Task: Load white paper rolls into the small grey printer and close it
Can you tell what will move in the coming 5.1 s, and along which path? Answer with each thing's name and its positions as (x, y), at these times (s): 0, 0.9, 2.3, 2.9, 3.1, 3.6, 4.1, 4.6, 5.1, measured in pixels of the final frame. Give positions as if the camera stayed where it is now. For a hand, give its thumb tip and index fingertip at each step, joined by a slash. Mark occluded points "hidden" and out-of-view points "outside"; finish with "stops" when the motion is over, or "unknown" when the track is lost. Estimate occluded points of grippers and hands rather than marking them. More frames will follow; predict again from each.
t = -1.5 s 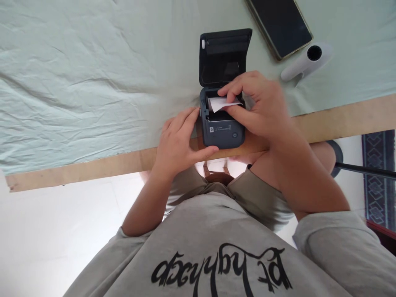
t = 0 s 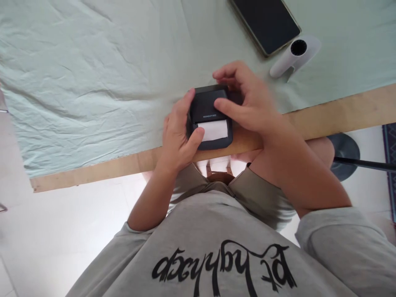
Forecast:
left hand: (205, 133)/(195, 89) (202, 129)/(205, 97) (199, 125)/(203, 97) (205, 137)/(198, 97) (217, 150)/(195, 105) (219, 155)/(196, 108) (218, 154)/(196, 111) (220, 155)/(198, 112) (208, 142)/(196, 110)
right hand: (212, 102)/(214, 82) (210, 116)/(202, 96) (217, 109)/(200, 94) (216, 110)/(202, 95) (220, 110)/(207, 91) (236, 119)/(212, 85) (236, 120)/(211, 88) (233, 124)/(209, 83) (230, 122)/(217, 85)

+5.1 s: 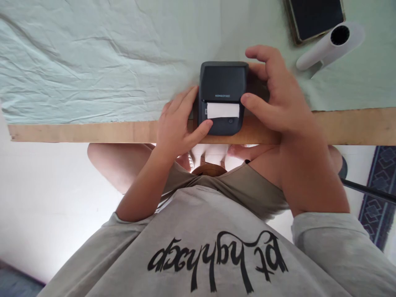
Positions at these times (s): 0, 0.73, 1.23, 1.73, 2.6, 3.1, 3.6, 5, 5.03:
thick white paper roll with narrow core: hidden (222, 90) (223, 94) (236, 85) (265, 64) stops
thin white paper roll with wide core: (323, 49) (323, 49) (323, 49) (323, 49) (323, 49) (325, 49) (309, 32) (222, 91) (222, 91)
left hand: (213, 123)/(206, 86) (213, 124)/(206, 87) (215, 125)/(206, 87) (194, 120)/(204, 88) (200, 118)/(205, 88) (201, 117)/(205, 87) (201, 118)/(208, 88) (195, 78)/(200, 55) (195, 65)/(195, 42)
right hand: (241, 106)/(239, 58) (256, 37)/(259, 36) (229, 97)/(218, 81) unknown

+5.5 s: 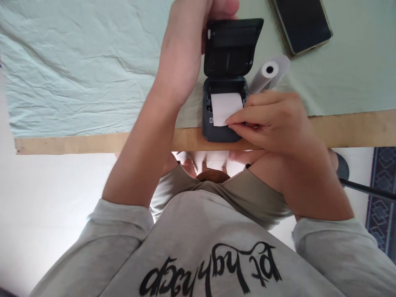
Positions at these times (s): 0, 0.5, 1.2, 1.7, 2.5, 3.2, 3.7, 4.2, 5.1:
right hand: (231, 121)/(227, 130) (226, 132)/(225, 134) (235, 101)/(261, 119) (230, 102)/(261, 116) (248, 101)/(255, 114) (245, 110)/(257, 114) (247, 110)/(255, 115) (248, 108)/(256, 114) (246, 68)/(233, 88)

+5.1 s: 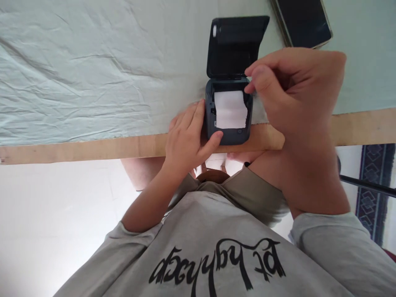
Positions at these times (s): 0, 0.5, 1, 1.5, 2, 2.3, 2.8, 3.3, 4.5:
thick white paper roll with narrow core: (268, 77) (268, 77) (268, 77) (268, 77) (268, 77) (268, 77) (266, 79) (270, 76) (229, 100)
thin white paper roll with wide core: (230, 101) (231, 104) (369, 34) (316, 63) (318, 64) (326, 63) stops
left hand: (223, 134)/(207, 100) (210, 135)/(208, 103) (210, 135)/(207, 102) (213, 133)/(210, 101) (214, 133)/(211, 100) (213, 133)/(211, 100) (213, 131)/(208, 101) (213, 131)/(207, 101) (217, 122)/(210, 100)
right hand: (255, 71)/(240, 90) (239, 105)/(225, 92) (368, 20)/(331, 30) (292, 76)/(310, 71) (304, 84)/(312, 52) (294, 81)/(299, 40) (258, 93)/(268, 54) (253, 92)/(272, 71) (237, 105)/(236, 106)

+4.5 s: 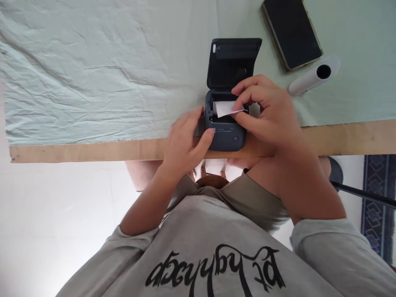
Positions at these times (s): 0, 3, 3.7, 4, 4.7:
right hand: (234, 113)/(233, 115) (235, 107)/(222, 92) (241, 109)/(226, 92) (248, 122)/(233, 88) (246, 120)/(239, 86)

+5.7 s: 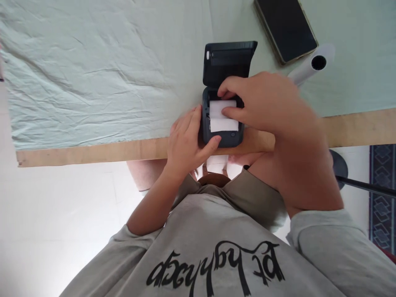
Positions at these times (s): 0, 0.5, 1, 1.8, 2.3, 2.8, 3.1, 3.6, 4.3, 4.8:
thick white paper roll with narrow core: (223, 110) (235, 98) (273, 82) (258, 83) stops
thin white paper roll with wide core: (308, 70) (308, 70) (308, 70) (308, 70) (305, 72) (298, 73) (299, 72) (294, 73) (228, 98) (227, 96)
left hand: (221, 138)/(206, 106) (208, 137)/(206, 107) (209, 135)/(206, 106) (210, 136)/(205, 107) stops
right hand: (227, 109)/(221, 101) (241, 99)/(240, 67) (246, 89)/(262, 80) (309, 78)/(334, 39) (298, 88)/(305, 54) (292, 90)/(297, 56) (293, 90)/(300, 50) (281, 94)/(290, 54) (228, 111)/(216, 95) (226, 106)/(221, 102)

